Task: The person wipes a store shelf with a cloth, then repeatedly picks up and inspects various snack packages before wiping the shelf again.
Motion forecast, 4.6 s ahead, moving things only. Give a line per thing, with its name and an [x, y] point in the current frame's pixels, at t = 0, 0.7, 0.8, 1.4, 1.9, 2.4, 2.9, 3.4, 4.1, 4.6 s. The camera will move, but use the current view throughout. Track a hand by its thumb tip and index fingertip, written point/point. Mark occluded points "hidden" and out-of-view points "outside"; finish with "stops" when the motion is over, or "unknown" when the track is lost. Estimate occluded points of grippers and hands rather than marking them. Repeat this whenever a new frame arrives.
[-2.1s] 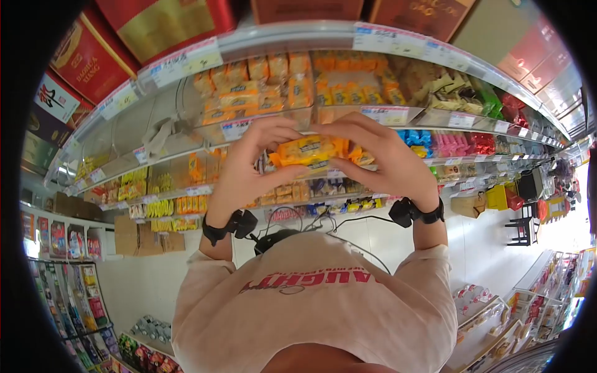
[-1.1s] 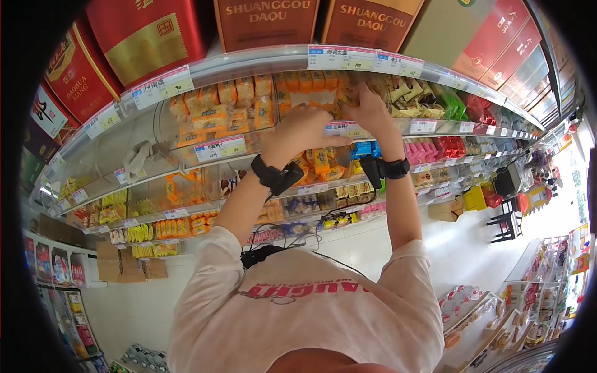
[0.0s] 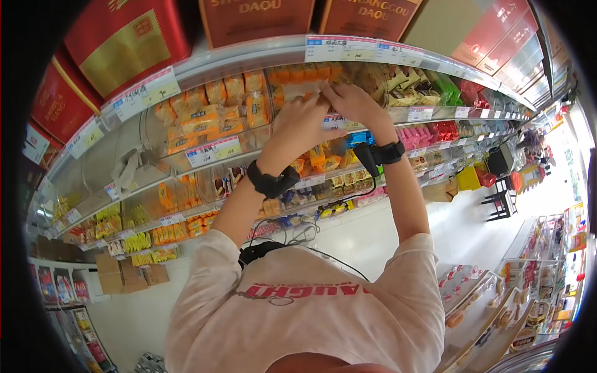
orange snack packet: hidden hidden hidden hidden hidden hidden hidden hidden [200, 196] [270, 190]
left hand: [344, 133]/[323, 109] [341, 135]/[318, 115] [341, 134]/[319, 113] [258, 210]/[257, 194] [177, 221]/[177, 219] [158, 237]/[159, 237] [167, 217]/[168, 214] [186, 181]/[175, 175] [209, 209]/[199, 188] [262, 221]/[247, 176]
right hand: [331, 97]/[322, 87] [321, 94]/[319, 97] [320, 93]/[318, 98] [326, 86]/[325, 83] [197, 233]/[183, 236] [175, 186]/[169, 169] [174, 216]/[169, 202] [268, 192]/[263, 184] [273, 207]/[269, 201] [266, 203]/[258, 180]

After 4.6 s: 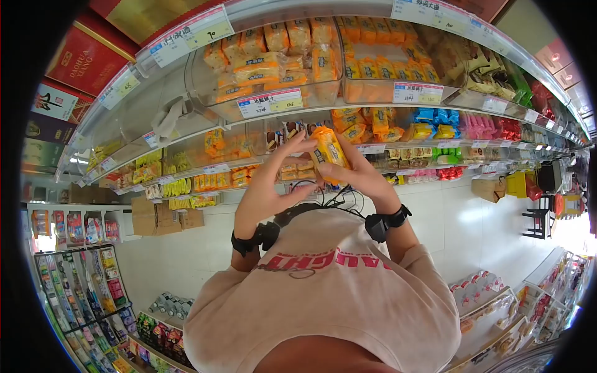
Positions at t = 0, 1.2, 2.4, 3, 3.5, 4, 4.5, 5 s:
orange snack packet: [329, 154] [330, 162] [286, 153] [280, 152] [286, 148] [307, 145] [322, 162] [327, 161]
orange snack packets: hidden hidden [241, 155] [258, 159] [266, 158] [270, 150] [298, 149] [300, 150]
left hand: [316, 188]/[307, 136] [231, 141]/[217, 129] [253, 160]/[234, 141] [269, 169]/[250, 146] [256, 157]/[264, 145] [260, 147]/[273, 138] [303, 161]/[300, 132] [296, 140]/[303, 127]
right hand: [323, 168]/[316, 140] [333, 172]/[335, 147] [288, 158]/[287, 145] [284, 150]/[282, 145] [293, 147]/[284, 139] [317, 153]/[313, 132] [330, 169]/[330, 141] [335, 168]/[333, 138]

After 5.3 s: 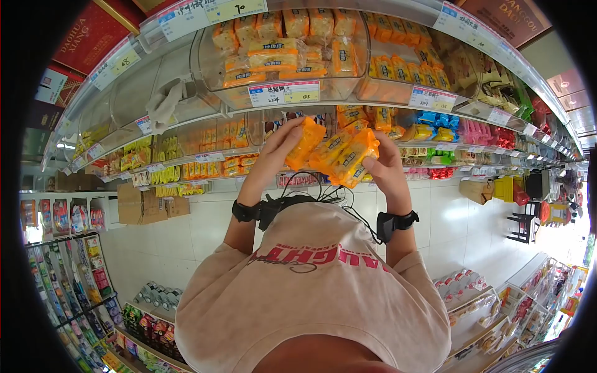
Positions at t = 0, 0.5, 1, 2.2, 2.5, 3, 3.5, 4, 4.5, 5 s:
orange snack packet: [354, 159] [362, 158] [350, 150] [343, 164] [351, 158] [354, 148] [364, 152] [384, 170] [417, 186] [401, 201]
orange snack packets: [304, 144] [289, 141] [309, 135] [323, 150] [337, 145] [341, 134] [350, 134] [379, 146] [415, 165] [397, 172]
left hand: [301, 132]/[309, 120] [298, 131]/[302, 126] [296, 129]/[297, 123] [315, 144]/[320, 131] [328, 153]/[328, 129] [344, 170]/[337, 122] [356, 178]/[354, 121] [374, 189]/[385, 136] [398, 201]/[417, 156] [381, 218]/[391, 146]
right hand: [362, 162]/[363, 133] [373, 159]/[371, 133] [360, 149]/[362, 128] [347, 169]/[350, 141] [355, 162]/[359, 136] [355, 157]/[365, 134] [368, 163]/[374, 138] [396, 184]/[403, 152] [423, 204]/[443, 160] [403, 214]/[407, 152]

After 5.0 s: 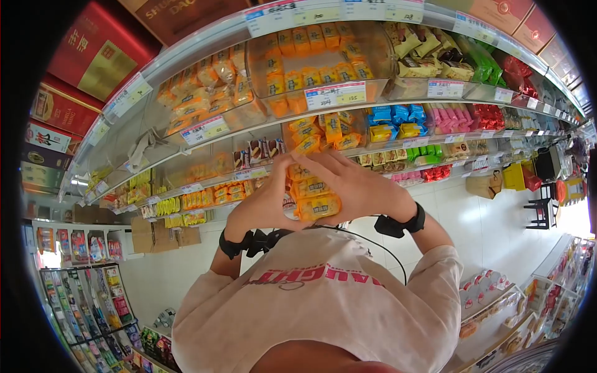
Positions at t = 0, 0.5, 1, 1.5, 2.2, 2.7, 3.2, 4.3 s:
orange snack packet: [316, 205] [272, 187] [313, 64] hidden hidden hidden hidden hidden
orange snack packets: [305, 177] [264, 156] [306, 48] hidden hidden hidden hidden hidden
left hand: [306, 225]/[298, 153] [267, 206]/[242, 120] [275, 214]/[285, 199] [265, 211]/[274, 195] [250, 215]/[254, 200] [253, 214]/[256, 199] [250, 211]/[255, 197] [197, 165]/[199, 164]
right hand: [324, 219]/[298, 156] [277, 209]/[255, 134] [305, 85]/[324, 27] [281, 46]/[291, 20] [272, 42]/[282, 20] [280, 36]/[290, 15] [284, 34]/[292, 13] [291, 208]/[282, 199]

